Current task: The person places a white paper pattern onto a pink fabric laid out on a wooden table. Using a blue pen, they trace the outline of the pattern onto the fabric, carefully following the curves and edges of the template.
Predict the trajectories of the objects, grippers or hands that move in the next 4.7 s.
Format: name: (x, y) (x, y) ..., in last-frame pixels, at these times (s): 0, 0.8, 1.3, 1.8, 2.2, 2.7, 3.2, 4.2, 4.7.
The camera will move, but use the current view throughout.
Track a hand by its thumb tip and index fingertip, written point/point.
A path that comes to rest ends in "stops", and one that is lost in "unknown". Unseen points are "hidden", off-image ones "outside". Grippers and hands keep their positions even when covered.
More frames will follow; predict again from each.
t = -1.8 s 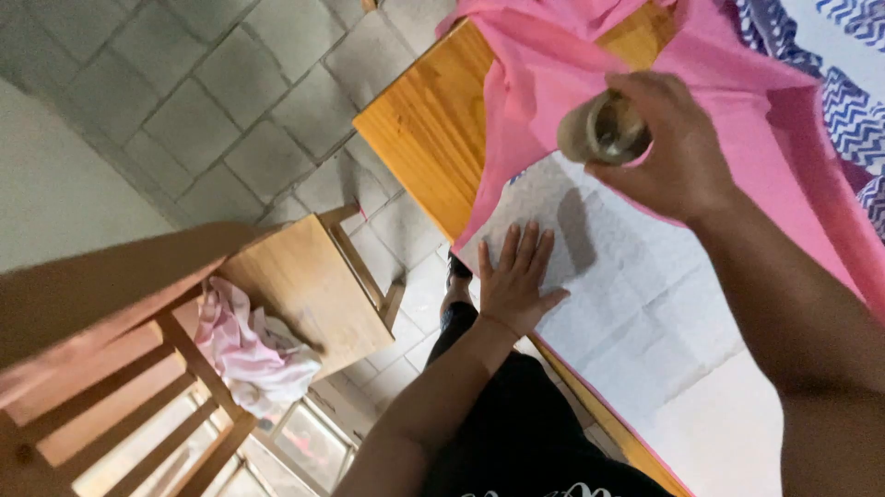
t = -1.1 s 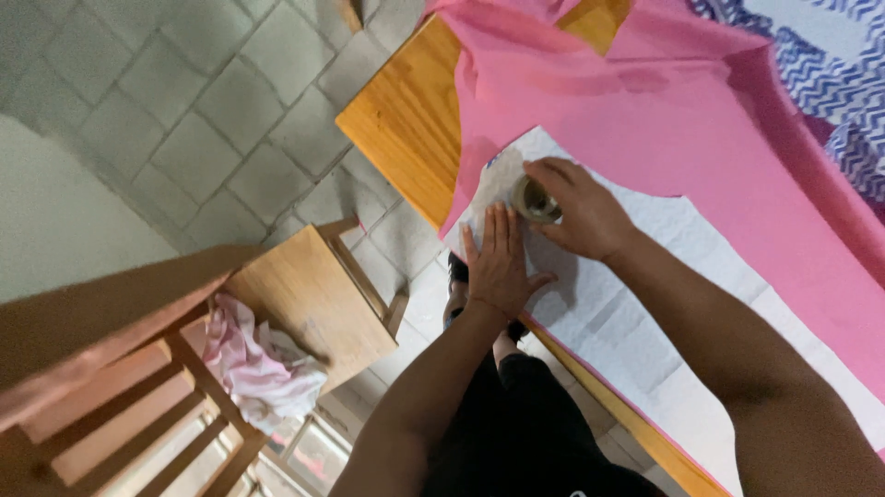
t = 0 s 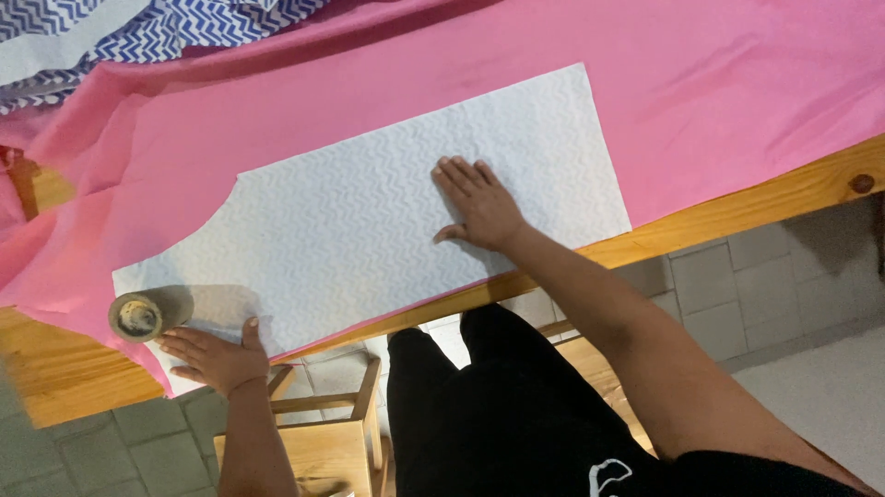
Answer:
cylindrical metal weight with dark center: hidden hidden hidden outside outside outside (231, 83) (585, 155) (582, 154)
left hand: (250, 313)/(172, 328) (423, 296)/(391, 245) (450, 293)/(415, 230) (438, 276)/(419, 230) (352, 229)/(360, 222) (331, 212)/(334, 215) (427, 271)/(410, 222) (421, 275)/(404, 213) (422, 275)/(405, 212)
right hand: (434, 244)/(433, 171) (544, 207)/(539, 142) (546, 205)/(542, 145) (366, 86)/(364, 65) outside outside (248, 122)/(198, 31) (578, 186)/(587, 121) (573, 182)/(592, 117)

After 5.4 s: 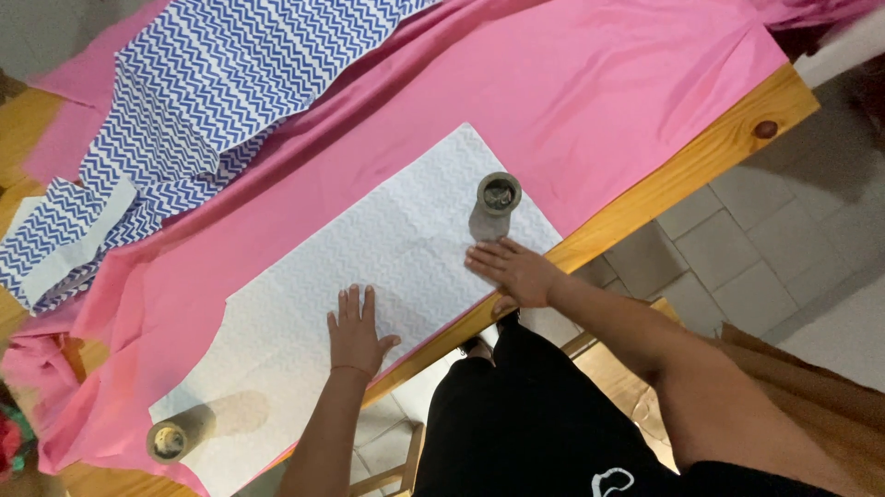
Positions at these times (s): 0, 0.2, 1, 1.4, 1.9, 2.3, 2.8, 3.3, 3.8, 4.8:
blue ballpoint pen: hidden hidden hidden hidden hidden (488, 20) (488, 20) outside outside (367, 353)
left hand: (401, 337)/(370, 288) (399, 336)/(369, 289) (482, 358)/(481, 290) (520, 314)/(520, 267) (569, 287)/(547, 251) (567, 277)/(544, 248) (573, 270)/(551, 239) (587, 272)/(560, 231) (593, 267)/(566, 227) (313, 428)/(258, 444)
right hand: (490, 320)/(465, 262) (526, 299)/(510, 237) (548, 278)/(544, 219) (558, 202)/(549, 189) outside outside (505, 1)/(504, 0) outside outside (350, 384)/(326, 386)

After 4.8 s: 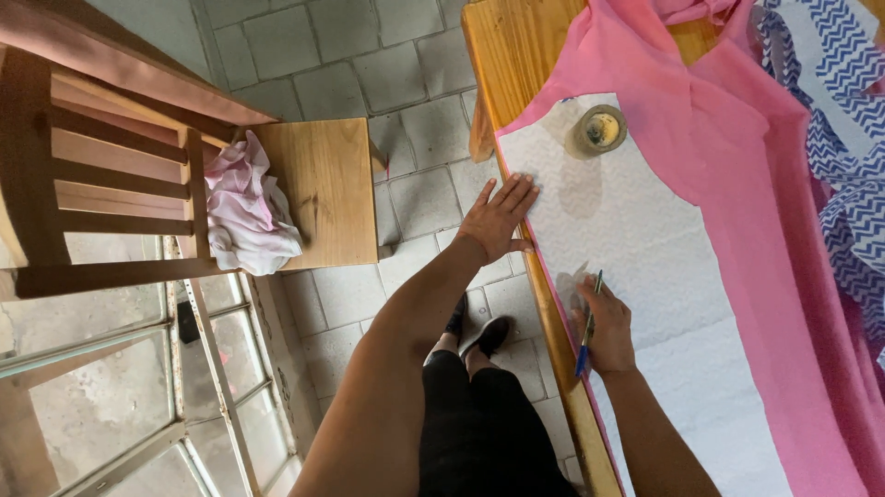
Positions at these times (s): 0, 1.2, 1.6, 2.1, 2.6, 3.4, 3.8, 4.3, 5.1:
blue ballpoint pen: (589, 324) (597, 214) (601, 210) (592, 187) (576, 155) stops
left hand: (535, 251)/(537, 190) (525, 221)/(531, 173) (520, 220)/(527, 171) (527, 212)/(528, 167) (526, 198)/(518, 173) (527, 192)/(520, 163) stops
right hand: (574, 308)/(580, 283) (562, 179)/(562, 173) (581, 160)/(576, 149) (564, 146)/(553, 135) (530, 137)/(526, 135) (527, 130)/(523, 133) (528, 132)/(524, 131) (533, 127)/(527, 128) (542, 123)/(537, 122)

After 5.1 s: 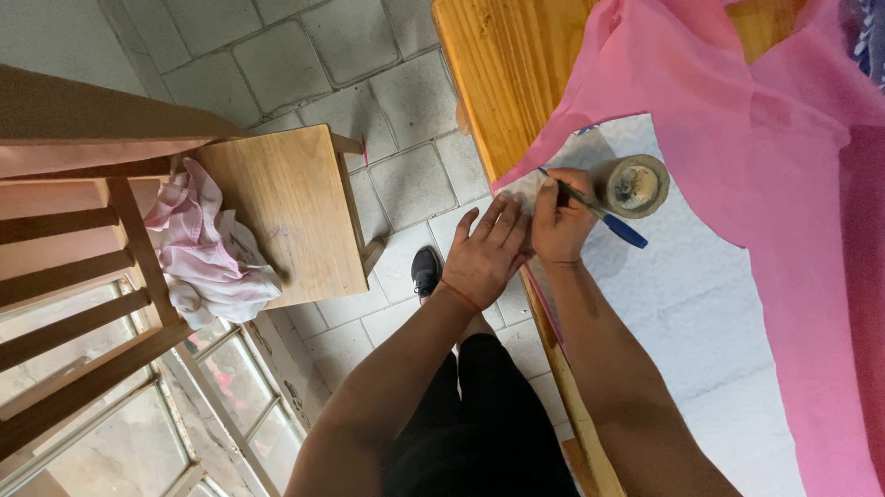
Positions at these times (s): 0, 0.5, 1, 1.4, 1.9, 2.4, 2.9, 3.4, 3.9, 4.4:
blue ballpoint pen: (592, 207) (609, 270) (524, 263) (506, 240) (499, 183) (498, 160) (488, 86) (511, 94) stops
left hand: (532, 252)/(528, 211) (524, 233)/(530, 211) (494, 236)/(500, 224) (548, 144)/(576, 150) (551, 72)/(581, 109) (534, 64)/(573, 118) (559, 43)/(587, 115) stops
right hand: (554, 175)/(547, 173) (571, 232)/(565, 223) (533, 226)/(542, 202) (524, 211)/(535, 193) (531, 171)/(550, 178) (549, 151)/(569, 177) (541, 107)/(545, 114) (557, 112)/(561, 119) stops

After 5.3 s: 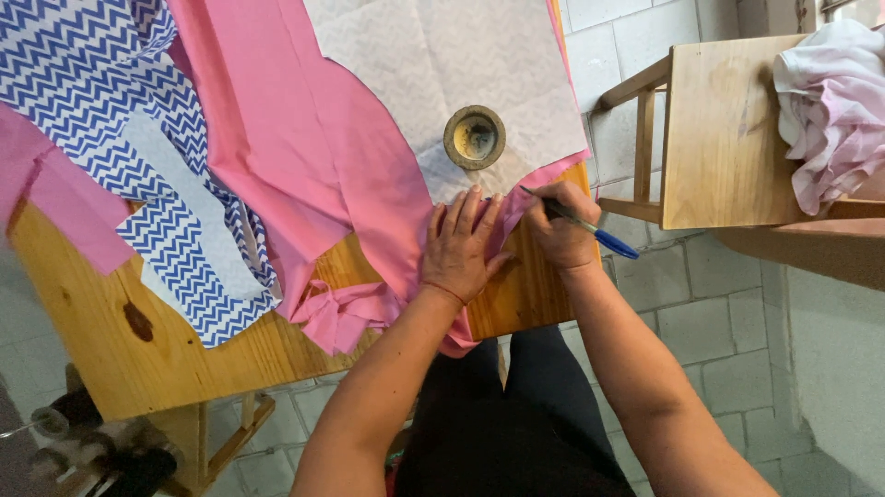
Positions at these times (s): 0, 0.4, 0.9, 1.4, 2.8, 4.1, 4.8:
blue ballpoint pen: (579, 222) (577, 218) (579, 219) (579, 217) (605, 205) (606, 184) (597, 182)
right hand: (535, 198)/(534, 192) (533, 198)/(530, 192) (533, 195)/(531, 188) (538, 189)/(536, 185) (563, 175)/(564, 172) (576, 147)/(604, 136) (572, 150)/(599, 137)

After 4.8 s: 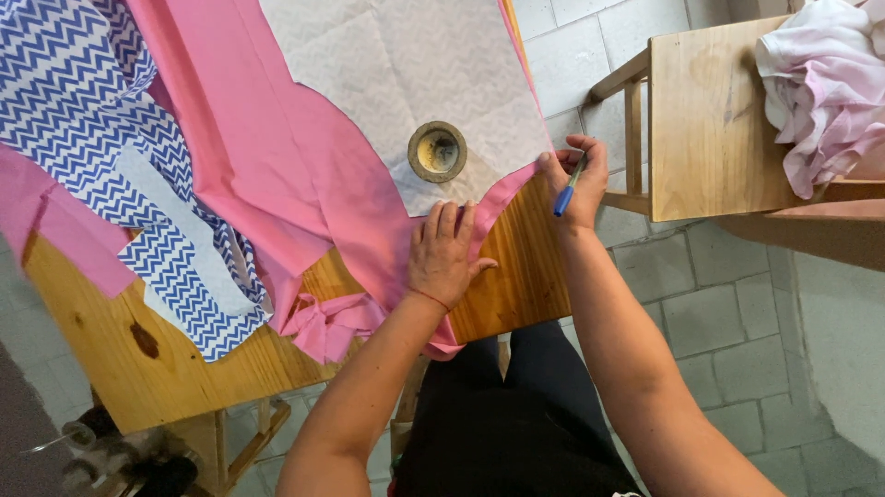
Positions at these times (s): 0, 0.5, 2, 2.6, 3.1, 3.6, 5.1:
blue ballpoint pen: (571, 182) (572, 183) (581, 197) (595, 197) (617, 187) (595, 191) (605, 192)
left hand: (496, 263)/(471, 202) (519, 254)/(508, 165) (519, 253)/(518, 166) (520, 250)/(519, 165) (530, 244)/(527, 153) (527, 245)/(525, 157) (522, 248)/(531, 157)
right hand: (544, 153)/(570, 139) (544, 154)/(570, 139) (534, 174)/(534, 168) (551, 170)/(550, 165) (563, 166)/(561, 162) (548, 170)/(545, 165) (561, 168)/(558, 164)

